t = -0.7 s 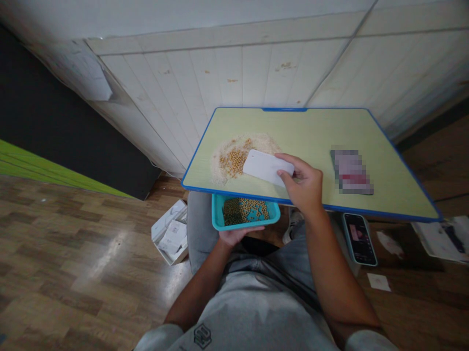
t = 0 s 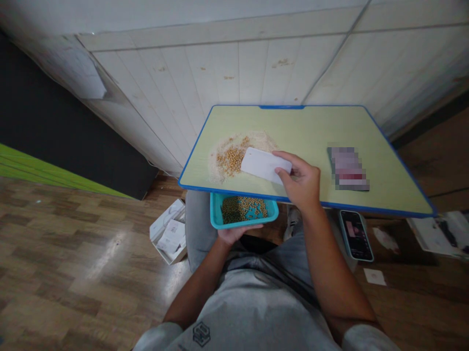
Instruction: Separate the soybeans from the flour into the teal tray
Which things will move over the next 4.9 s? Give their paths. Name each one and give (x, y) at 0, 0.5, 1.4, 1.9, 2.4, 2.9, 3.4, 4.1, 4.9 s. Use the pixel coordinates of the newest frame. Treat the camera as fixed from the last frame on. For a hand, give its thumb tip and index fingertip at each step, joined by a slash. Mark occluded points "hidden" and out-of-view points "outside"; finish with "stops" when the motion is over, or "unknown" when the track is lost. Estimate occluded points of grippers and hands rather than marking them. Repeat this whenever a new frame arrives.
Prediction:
white rectangular scraper card: (265, 166) (266, 165) (266, 165) (266, 165) (267, 164) (267, 165) (285, 149) (268, 146) (253, 141)
right hand: (277, 170)/(271, 154) (278, 170)/(271, 154) (279, 170)/(272, 154) (278, 170)/(272, 154) (279, 169)/(274, 154) (280, 169)/(275, 154) (294, 157)/(295, 136) (277, 152)/(273, 133) (264, 144)/(253, 127)

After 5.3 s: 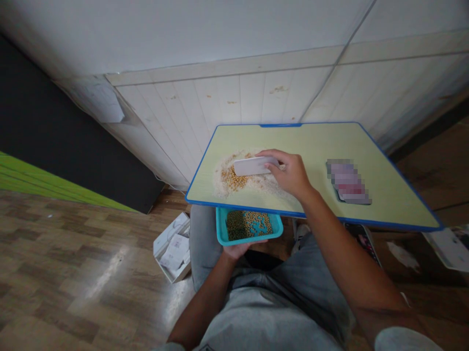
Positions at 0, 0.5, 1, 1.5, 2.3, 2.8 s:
white rectangular scraper card: (256, 166) (254, 171) (252, 175) (255, 178) (258, 184) (253, 186)
right hand: (266, 165)/(254, 156) (263, 170)/(250, 163) (261, 173)/(248, 167) (265, 176)/(253, 169) (268, 181)/(257, 176) (265, 184)/(254, 178)

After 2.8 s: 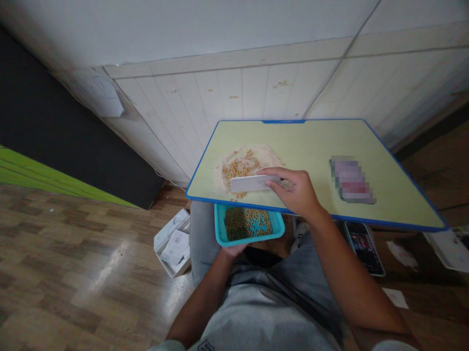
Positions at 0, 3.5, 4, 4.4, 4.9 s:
white rectangular scraper card: (255, 183) (267, 171) (261, 177) (257, 181) (263, 176)
right hand: (268, 181)/(256, 174) (279, 177)/(271, 162) (273, 180)/(264, 167) (268, 183)/(259, 171) (275, 180)/(266, 167)

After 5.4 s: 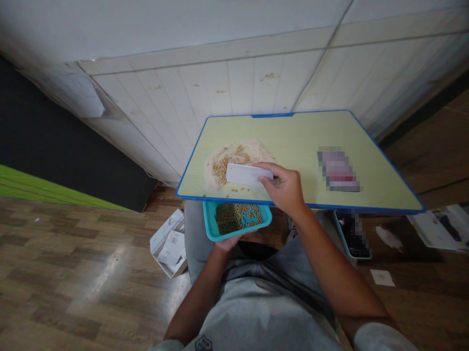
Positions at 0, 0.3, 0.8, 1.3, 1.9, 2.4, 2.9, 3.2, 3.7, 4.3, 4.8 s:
white rectangular scraper card: (249, 175) (245, 181) (237, 186) (228, 187) (203, 183) (198, 189) (214, 176) (241, 172) (249, 181) (259, 166) (262, 161)
teal plastic tray: (237, 217) (236, 218) (236, 218) (231, 216) (219, 215) (218, 215) (219, 216) (225, 215) (240, 217) (246, 217) (245, 217)
left hand: (218, 211)/(233, 202) (217, 211)/(233, 201) (219, 211)/(233, 201) (213, 212)/(228, 202) (204, 211)/(217, 199) (201, 213)/(214, 199) (199, 214)/(216, 200) (204, 211)/(222, 199) (218, 211)/(237, 201) (223, 209)/(242, 202) (223, 208)/(241, 202)
right hand: (260, 178)/(251, 166) (256, 183)/(246, 171) (249, 187)/(235, 179) (240, 187)/(226, 177) (215, 183)/(198, 175) (211, 185)/(192, 183) (227, 175)/(211, 169) (254, 175)/(243, 162) (261, 184)/(250, 172) (269, 170)/(262, 156) (272, 166)/(266, 152)

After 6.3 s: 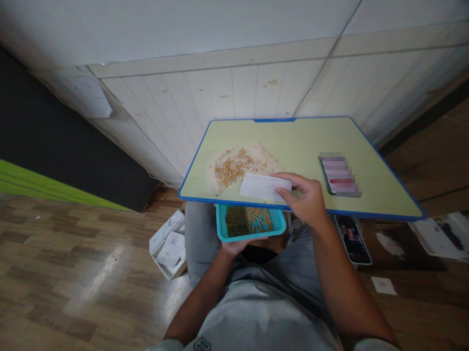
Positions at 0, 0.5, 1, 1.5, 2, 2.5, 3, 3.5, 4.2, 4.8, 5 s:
white rectangular scraper card: (265, 187) (233, 187) (211, 190) (222, 185) (222, 185) (216, 183) (218, 181) (211, 191) (220, 189) (241, 182) (250, 178)
teal plastic tray: (250, 220) (229, 217) (219, 216) (224, 217) (223, 217) (220, 216) (220, 217) (218, 217) (219, 217) (225, 218) (229, 217)
left hand: (228, 211)/(246, 203) (209, 213)/(226, 203) (200, 213)/(218, 203) (204, 213)/(222, 202) (206, 212)/(221, 202) (203, 211)/(218, 201) (201, 212)/(218, 202) (201, 213)/(216, 202) (202, 211)/(216, 201) (206, 211)/(223, 201) (209, 210)/(228, 201)
right hand: (276, 189)/(270, 178) (244, 188)/(233, 180) (223, 191)/(207, 185) (233, 187)/(218, 178) (233, 187)/(218, 178) (228, 183)/(214, 174) (230, 182)/(214, 173) (225, 190)/(208, 184) (232, 190)/(216, 183) (254, 185)/(242, 174) (262, 182)/(251, 169)

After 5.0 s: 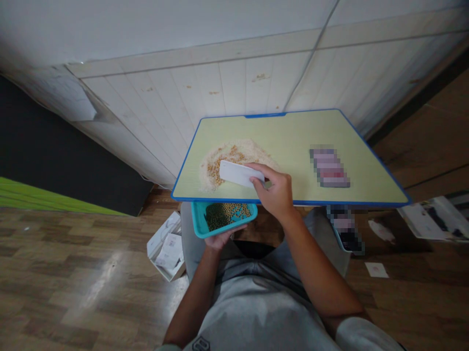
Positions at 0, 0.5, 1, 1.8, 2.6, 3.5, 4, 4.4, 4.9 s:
teal plastic tray: (224, 215) (237, 217) stops
left hand: (204, 210)/(223, 199) (215, 210)/(232, 201) (217, 212)/(233, 204) stops

